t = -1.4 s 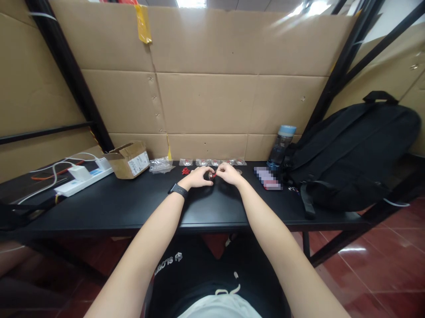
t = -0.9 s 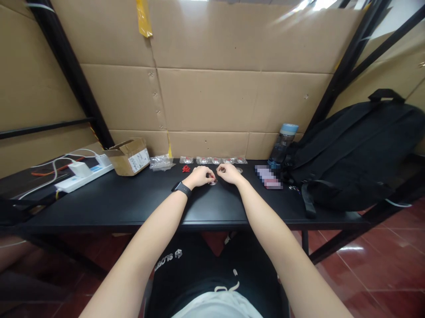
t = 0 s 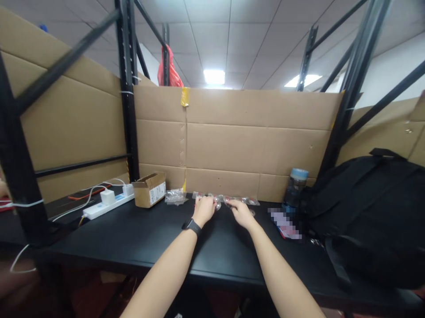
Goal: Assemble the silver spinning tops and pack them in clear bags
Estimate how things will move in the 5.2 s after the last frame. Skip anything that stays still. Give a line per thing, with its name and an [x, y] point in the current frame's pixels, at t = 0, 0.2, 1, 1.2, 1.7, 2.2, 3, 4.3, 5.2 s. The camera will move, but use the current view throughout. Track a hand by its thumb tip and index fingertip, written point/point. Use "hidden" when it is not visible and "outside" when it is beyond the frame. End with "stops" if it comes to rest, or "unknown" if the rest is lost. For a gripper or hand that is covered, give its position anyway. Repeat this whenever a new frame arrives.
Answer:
silver spinning top with red stem: [226, 202] [228, 201] [223, 205] [223, 207] [225, 210] [221, 217] [223, 211] [235, 211] [229, 216]
silver spinning top with red stem: [218, 206] [220, 203] [218, 203] [220, 205] [222, 210] [218, 218] [218, 216] hidden hidden
small clear plastic bag: [175, 196] [175, 196] [175, 196] [175, 196] [175, 196] [175, 196] [173, 195] [219, 207] [220, 215]
left hand: [215, 203]/[216, 206] [216, 202]/[217, 204] [217, 202]/[218, 203] [218, 204]/[220, 204] [222, 210]/[224, 212] [193, 198]/[195, 197] [169, 195]/[171, 194] [212, 215]/[223, 220] unknown
right hand: [234, 208]/[224, 202] [235, 209]/[225, 202] [221, 211]/[219, 203] [220, 213]/[220, 205] [226, 211]/[221, 210] [222, 219]/[219, 221] [223, 221]/[221, 209] [234, 215]/[229, 208] [227, 224]/[225, 214]

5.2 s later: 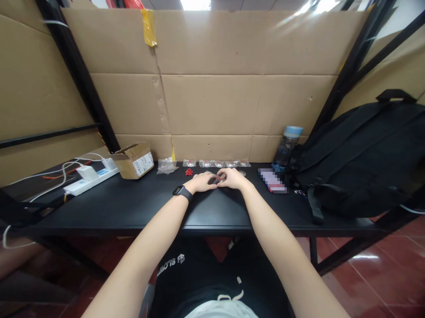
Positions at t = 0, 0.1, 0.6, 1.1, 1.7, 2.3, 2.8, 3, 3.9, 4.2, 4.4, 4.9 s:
right hand: [219, 186]/[217, 178] [218, 186]/[217, 178] [219, 183]/[219, 180] [217, 182]/[218, 178] [213, 182]/[217, 175] [209, 180]/[217, 176] [212, 181]/[217, 179] [212, 184]/[218, 180] [221, 175]/[221, 177] [224, 174]/[224, 179] [223, 176]/[223, 179] [222, 182]/[217, 177]

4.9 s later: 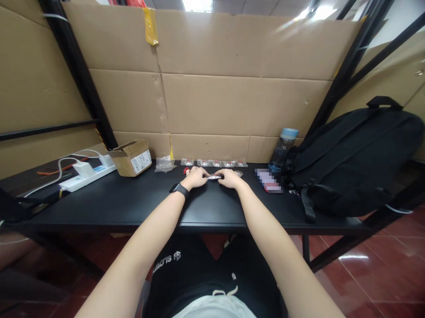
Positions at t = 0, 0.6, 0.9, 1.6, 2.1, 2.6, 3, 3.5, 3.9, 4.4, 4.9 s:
small clear plastic bag: [214, 178] [214, 169] [196, 154] [195, 161] [189, 161] stops
silver spinning top disc: [239, 173] hidden hidden hidden [236, 171] [239, 170] [236, 166] [219, 165] [216, 166] [215, 170] [217, 170]
red plastic stem: hidden hidden hidden hidden hidden [187, 169] [201, 167] [216, 167] [214, 168] stops
left hand: [206, 180]/[210, 178] [209, 170]/[208, 171] [194, 157]/[192, 157] [192, 162]/[189, 161] [185, 170]/[187, 169] [188, 174]/[188, 176] [201, 169]/[202, 171] [217, 169]/[216, 167] [216, 170]/[217, 170] [215, 169]/[214, 169] [216, 172]/[214, 170]
right hand: [220, 182]/[214, 176] [216, 171]/[219, 169] [218, 171]/[220, 164] [219, 172]/[219, 165] [234, 178]/[233, 171] [235, 177]/[235, 172] [232, 173]/[233, 165] [219, 170]/[222, 163] [218, 173]/[219, 163] stops

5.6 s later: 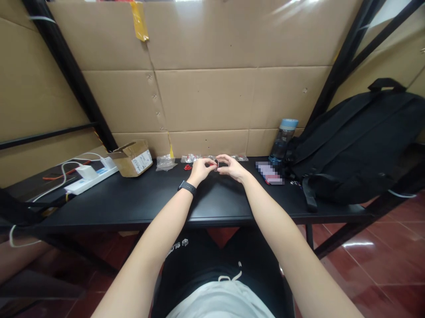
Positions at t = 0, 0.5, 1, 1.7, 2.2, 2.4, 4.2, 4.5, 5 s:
silver spinning top disc: [217, 164] [217, 165] [215, 166] [217, 163] [215, 163] [214, 169] [221, 162] [218, 168] [219, 174]
red plastic stem: [215, 165] [215, 166] [214, 166] [216, 163] [216, 164] [217, 168] [224, 161] [221, 165] [219, 170]
left hand: [216, 167]/[217, 166] [216, 167]/[217, 167] [214, 168]/[215, 166] [214, 166]/[212, 159] [214, 168]/[212, 160] [209, 167]/[213, 163] unknown
right hand: [218, 171]/[217, 159] [218, 172]/[216, 160] [216, 173]/[216, 162] [215, 163]/[215, 166] [217, 167]/[218, 168] [218, 168]/[219, 170] [225, 160]/[225, 161] [223, 163]/[223, 165] [227, 165]/[226, 163]

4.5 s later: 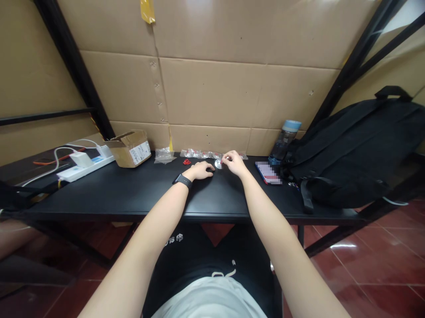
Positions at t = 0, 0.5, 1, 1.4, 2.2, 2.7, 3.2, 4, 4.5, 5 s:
silver spinning top disc: hidden hidden hidden [236, 162] [234, 157] [217, 157] stops
red plastic stem: hidden hidden hidden [188, 161] [201, 159] [211, 159] stops
left hand: [213, 176]/[215, 171] [213, 176]/[214, 171] [207, 172]/[210, 167] [186, 166]/[189, 162] [203, 160]/[201, 160] [214, 162]/[211, 159] [211, 156]/[212, 157] [214, 157]/[215, 156] [216, 161]/[217, 160] [215, 159]/[216, 159]
right hand: [223, 160]/[223, 162] [227, 162]/[226, 160] [235, 168]/[233, 165] [235, 167]/[233, 164] [230, 162]/[231, 157] [218, 162]/[221, 154] stops

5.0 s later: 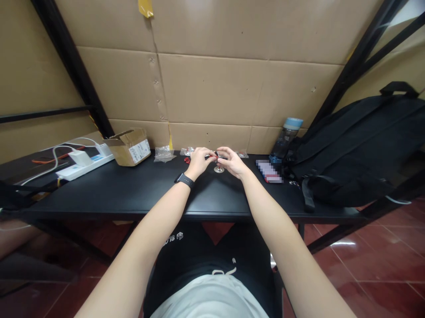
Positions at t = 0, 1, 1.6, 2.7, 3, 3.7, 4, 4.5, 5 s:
silver spinning top disc: [217, 156] [215, 158] [216, 158] [216, 166] [216, 167] [210, 171] [209, 171] [209, 170] [213, 158]
red plastic stem: [215, 157] [213, 158] [215, 158] [217, 166] [218, 167] [210, 166] [208, 166] [209, 161] [210, 155]
left hand: [215, 157]/[216, 158] [213, 157]/[214, 158] [214, 159]/[215, 159] [217, 170]/[217, 168] [217, 171]/[216, 170] [210, 168]/[209, 169] [209, 171]/[207, 170] [207, 168]/[208, 169] [210, 157]/[211, 156]
right hand: [218, 160]/[219, 151] [215, 159]/[218, 157] [217, 160]/[218, 162] [220, 166]/[219, 168] [221, 165]/[220, 167] [219, 169]/[218, 167] [218, 169]/[218, 169] [221, 166]/[221, 168] [221, 161]/[222, 163]

